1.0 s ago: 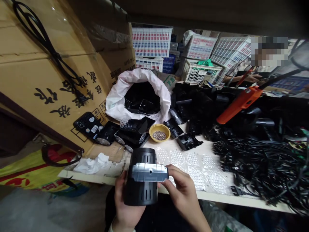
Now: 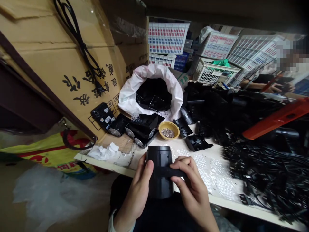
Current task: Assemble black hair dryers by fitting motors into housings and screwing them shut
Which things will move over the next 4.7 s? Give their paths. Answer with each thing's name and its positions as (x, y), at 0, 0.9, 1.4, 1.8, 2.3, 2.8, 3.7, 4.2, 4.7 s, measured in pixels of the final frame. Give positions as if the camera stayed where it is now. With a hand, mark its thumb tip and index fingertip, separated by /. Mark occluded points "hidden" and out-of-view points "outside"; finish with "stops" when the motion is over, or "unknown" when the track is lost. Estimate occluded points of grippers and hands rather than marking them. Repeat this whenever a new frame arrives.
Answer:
black cylindrical housing with bracket and cord: (160, 171) (142, 161) (135, 159) (134, 153) (136, 154) (137, 155) (136, 154) (137, 153) (140, 151)
left hand: (146, 162)/(147, 153) (140, 157)/(137, 149) (136, 157)/(127, 147) (137, 154)/(136, 149) (138, 156)/(137, 152) (138, 157)/(137, 152) (141, 158)/(137, 152) (140, 158)/(139, 158) (145, 155)/(142, 152)
right hand: (174, 175)/(170, 168) (153, 165)/(149, 160) (145, 156)/(141, 153) (143, 151)/(140, 148) (166, 133)/(167, 134) (170, 129)/(170, 130) (142, 153)/(140, 156) (141, 155)/(147, 150) (219, 116)/(242, 115)

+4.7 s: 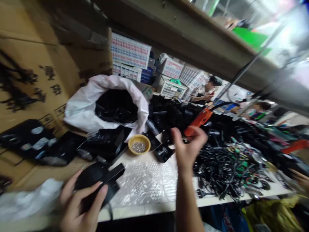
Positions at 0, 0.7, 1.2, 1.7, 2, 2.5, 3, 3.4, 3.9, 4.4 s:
black cylindrical housing with bracket and cord: (98, 184) (96, 190) (94, 191) (94, 190) (94, 190) (93, 191) (95, 189) (96, 188) (100, 189) (99, 189)
orange electric screwdriver: (198, 122) (171, 135) (129, 148) (124, 150) (121, 151) (114, 148) (106, 145) (198, 142) (202, 131) (202, 131)
left hand: (106, 188)/(100, 185) (101, 191)/(98, 189) (101, 192)/(97, 191) (101, 192)/(98, 190) (102, 191)/(98, 187) (103, 193)/(96, 185) (105, 192)/(100, 181) (100, 187)/(94, 183) (98, 189)/(91, 185) (97, 191)/(92, 185)
right hand: (176, 130)/(191, 128) (147, 145)/(155, 137) (106, 157)/(119, 148) (108, 157)/(120, 147) (109, 156)/(120, 148) unknown

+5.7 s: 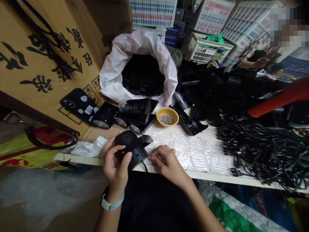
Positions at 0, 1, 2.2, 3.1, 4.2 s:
black cylindrical housing with bracket and cord: (130, 148) (131, 149) (137, 141) (138, 142) (127, 159)
left hand: (129, 152)/(124, 148) (129, 152)/(125, 147) (157, 156)/(154, 160) (153, 153)/(153, 150) (111, 160)/(101, 158)
right hand: (154, 158)/(153, 160) (166, 153)/(168, 151) (176, 150)/(178, 150) (161, 174)/(156, 157) (172, 172)/(176, 155)

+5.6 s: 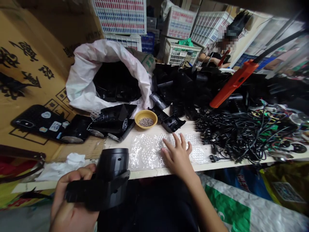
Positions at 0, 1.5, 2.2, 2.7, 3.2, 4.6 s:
black cylindrical housing with bracket and cord: (109, 179) (131, 180) (111, 160) (107, 162) (107, 162) (106, 159)
left hand: (77, 182)/(79, 183) (112, 163)/(115, 161) (107, 165)/(106, 160) (105, 167)/(103, 162) (106, 168)/(107, 161) (103, 158)/(109, 150)
right hand: (164, 149)/(163, 142) (132, 226)/(151, 149) (129, 185)/(132, 181) (143, 191)/(143, 190) (149, 187)/(144, 179) (146, 123)/(145, 125)

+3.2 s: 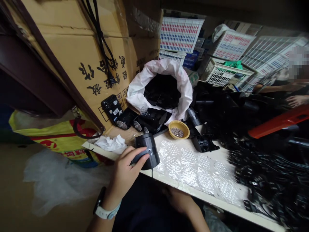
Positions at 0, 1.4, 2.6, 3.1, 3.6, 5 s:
orange electric screwdriver: (282, 121) (282, 121) (282, 121) (282, 121) (277, 112) (203, 127)
left hand: (145, 155)/(146, 150) (143, 147)/(148, 142) (143, 151)/(145, 145) (142, 151)/(145, 151) stops
right hand: (163, 194)/(159, 184) (177, 132)/(176, 133) (146, 147)/(147, 149) (144, 147)/(157, 147) (255, 115)/(271, 116) (166, 123)/(173, 122)

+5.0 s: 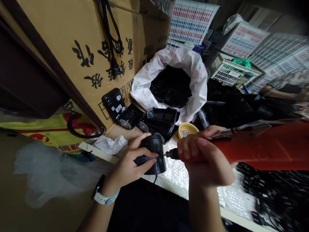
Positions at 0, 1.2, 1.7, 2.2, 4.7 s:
black cylindrical housing with bracket and cord: (153, 155) (152, 154) (153, 155) outside hidden
orange electric screwdriver: (253, 148) (244, 143) (269, 137) outside outside
left hand: (152, 158)/(155, 159) (152, 157)/(155, 148) (152, 159)/(151, 146) outside/(296, 228) (214, 230)/outside
right hand: (198, 137)/(209, 137) (173, 142)/(180, 143) (235, 145)/(243, 136) unknown

